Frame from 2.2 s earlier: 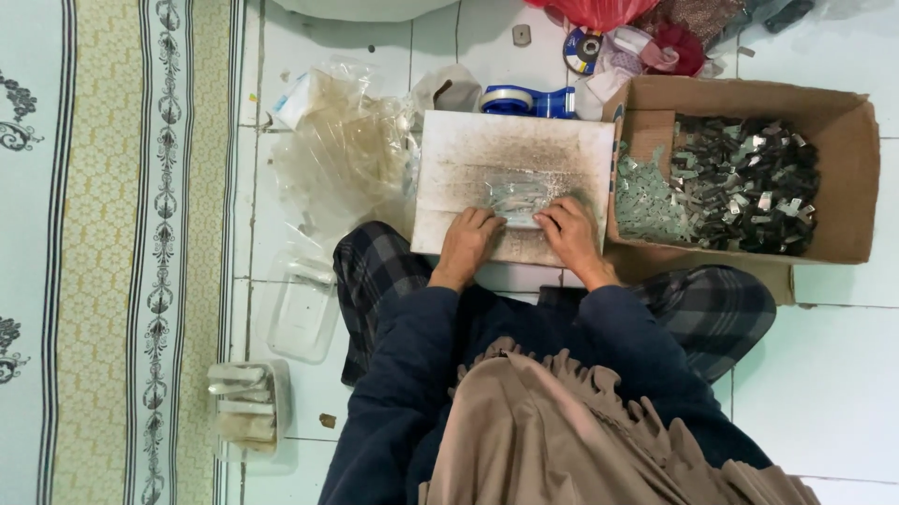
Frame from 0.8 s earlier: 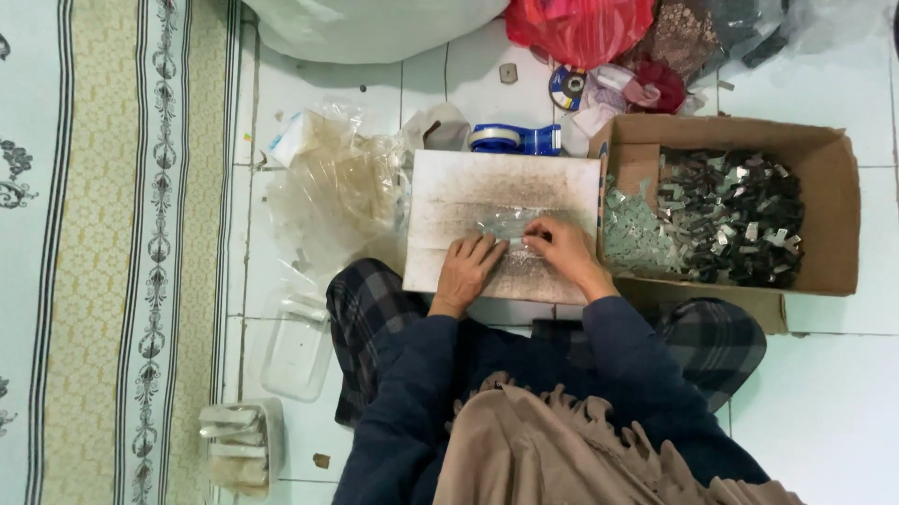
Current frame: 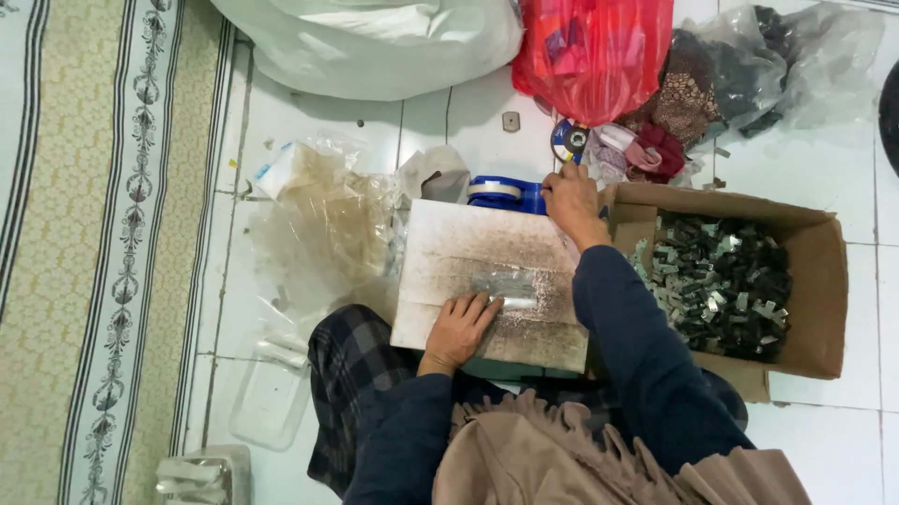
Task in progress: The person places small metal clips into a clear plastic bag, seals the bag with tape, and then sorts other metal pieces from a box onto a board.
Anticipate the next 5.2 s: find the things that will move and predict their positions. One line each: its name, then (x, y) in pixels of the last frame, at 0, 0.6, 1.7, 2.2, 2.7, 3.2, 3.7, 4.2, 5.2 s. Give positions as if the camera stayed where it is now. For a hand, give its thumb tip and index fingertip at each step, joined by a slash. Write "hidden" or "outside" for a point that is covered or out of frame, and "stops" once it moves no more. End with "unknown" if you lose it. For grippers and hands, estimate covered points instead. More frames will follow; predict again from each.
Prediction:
clear plastic packet of metal clips: (508, 295) (510, 295) (509, 296) (510, 297) (500, 299) (501, 302) (503, 293) (402, 323) (293, 348)
strip of clear tape: hidden (548, 192) (565, 186) (569, 191) (502, 285) hidden hidden hidden hidden
left hand: (489, 317)/(502, 298) (489, 317)/(501, 299) (489, 317)/(500, 299) (491, 317)/(502, 300) (495, 318)/(502, 303) (496, 318)/(504, 307) (499, 304)/(510, 289) (395, 322)/(403, 306) (300, 353)/(280, 342)
right hand: (543, 192)/(546, 186) (546, 190)/(541, 188) (572, 193)/(570, 179) (560, 207)/(564, 184) (522, 302)/(501, 276) (525, 298)/(494, 254) (516, 300)/(512, 267) (414, 328)/(411, 322) (341, 333)/(336, 325)

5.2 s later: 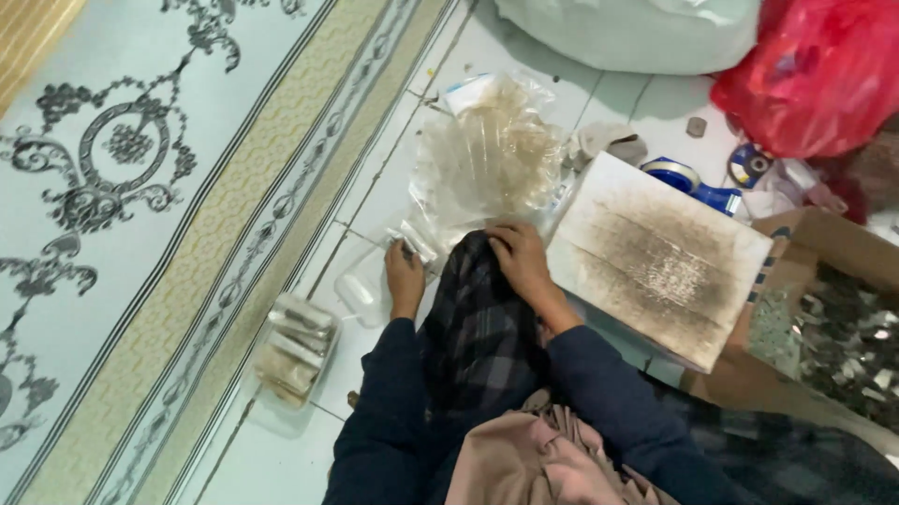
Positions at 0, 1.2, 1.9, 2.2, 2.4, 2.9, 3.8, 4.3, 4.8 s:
small beige cloth rag: (607, 144) (609, 176) (586, 266) (603, 251) (602, 229) (596, 125) (590, 150) stops
flat silver metal piece: hidden hidden hidden hidden hidden hidden hidden (748, 314) (776, 311)
left hand: (415, 256)/(401, 239) (535, 220)/(546, 213) (576, 237)/(562, 223) (591, 232)/(578, 211) (594, 200)/(588, 180) (619, 135)/(610, 113) (744, 338)/(757, 320) (779, 313)/(787, 314) (829, 317)/(833, 315)
right hand: (490, 237)/(485, 229) (620, 218)/(624, 212) (631, 252)/(593, 254) (672, 245)/(630, 235) (660, 263)/(624, 244) (769, 344)/(732, 322) (777, 340)/(786, 336) (788, 333)/(788, 328) (822, 325)/(823, 320)

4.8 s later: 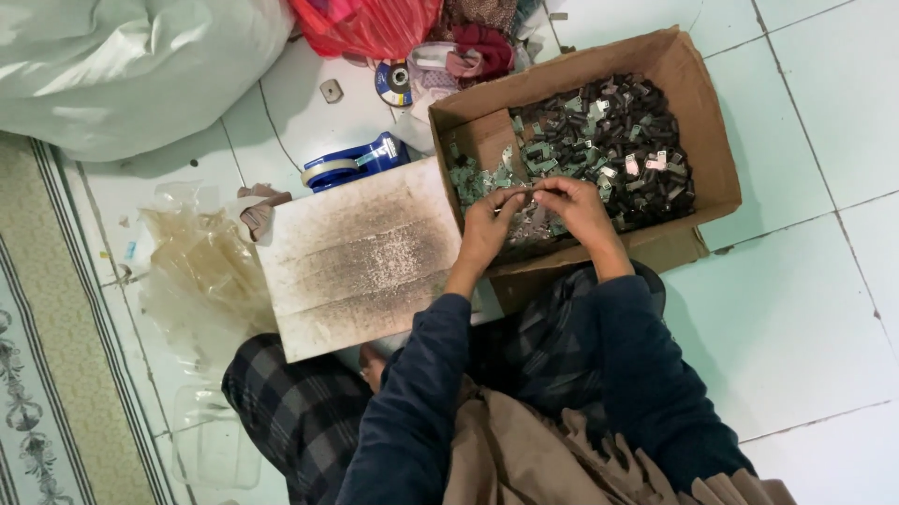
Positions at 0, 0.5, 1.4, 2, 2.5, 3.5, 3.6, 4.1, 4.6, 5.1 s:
flat silver metal piece: (514, 196) (527, 209) (427, 211) (369, 220) stops
left hand: (519, 195)/(526, 185) (527, 212)/(530, 205) (424, 226)/(421, 216) (509, 221)/(515, 213) (505, 225)/(507, 216) (402, 235)/(404, 215) (454, 224)/(463, 207) (512, 233)/(516, 228) (517, 244)/(519, 229) (501, 211)/(501, 203)
right hand: (531, 196)/(531, 189) (547, 185)/(543, 178) (460, 217)/(458, 206) (531, 194)/(526, 187) (529, 207)/(530, 199) (498, 197)/(492, 188) (534, 194)/(530, 185) (538, 234)/(539, 227) (541, 219)/(536, 211) (542, 227)/(535, 219)

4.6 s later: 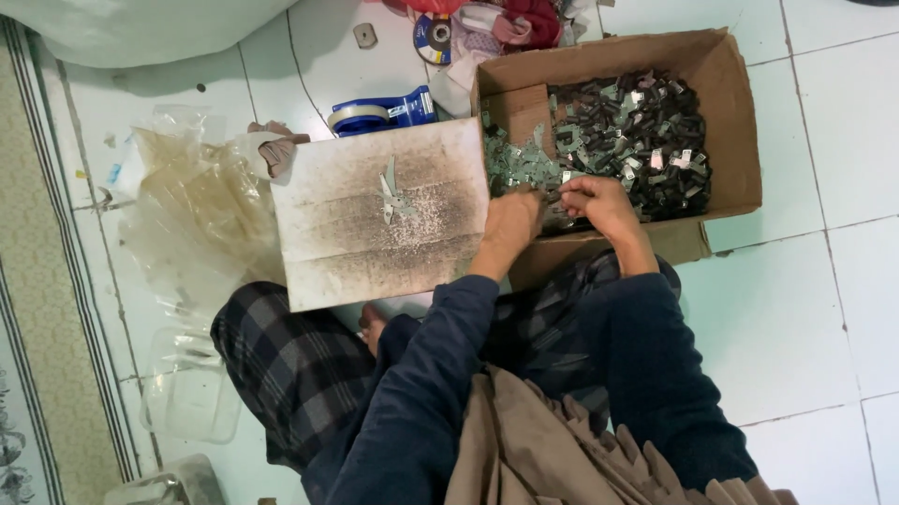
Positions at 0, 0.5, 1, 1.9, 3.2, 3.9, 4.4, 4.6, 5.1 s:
flat silver metal piece: hidden (524, 179) (522, 171) (400, 190) (390, 183) (390, 183) (390, 183) hidden hidden
flat silver metal piece: hidden hidden hidden hidden (551, 198) (554, 205) (503, 190) (413, 185) (405, 194)
left hand: (534, 219)/(536, 205) (528, 182)/(528, 174) (524, 180)/(523, 173) (396, 205)/(378, 184) (531, 202)/(535, 189) (534, 188)/(538, 187) (482, 193)/(482, 186) (405, 207)/(400, 192) (492, 199)/(501, 185)
right hand: (564, 195)/(560, 187) (560, 205)/(554, 197) (546, 187)/(544, 177) (438, 178)/(431, 167) (559, 185)/(556, 181) (564, 175)/(561, 171) (499, 170)/(495, 166) (418, 178)/(413, 172) (529, 179)/(531, 169)

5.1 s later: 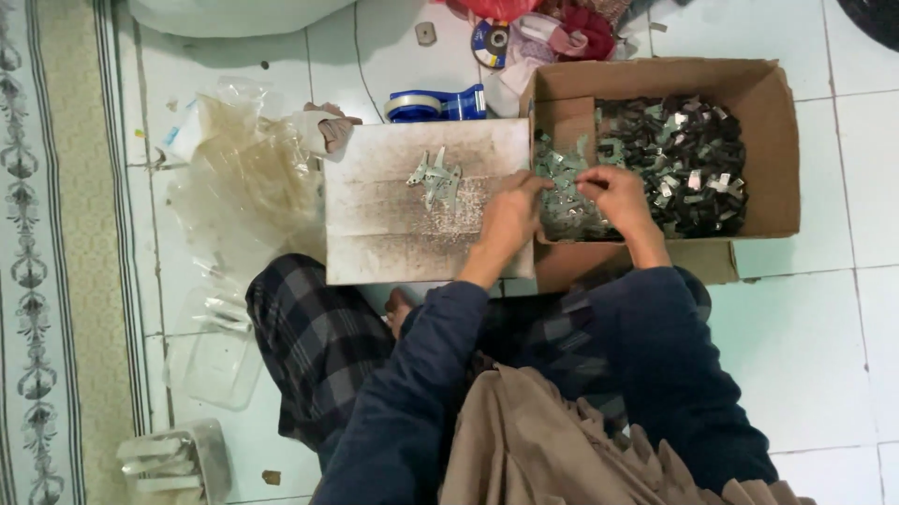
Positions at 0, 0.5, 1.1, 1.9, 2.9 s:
left hand: (536, 200)/(548, 187) (554, 201)/(556, 203) (571, 181)/(564, 175) (426, 208)/(421, 190) (260, 252)/(260, 249)
right hand: (574, 185)/(577, 175) (581, 202)/(579, 190) (567, 204)/(569, 196) (461, 190)/(457, 178) (271, 267)/(264, 264)

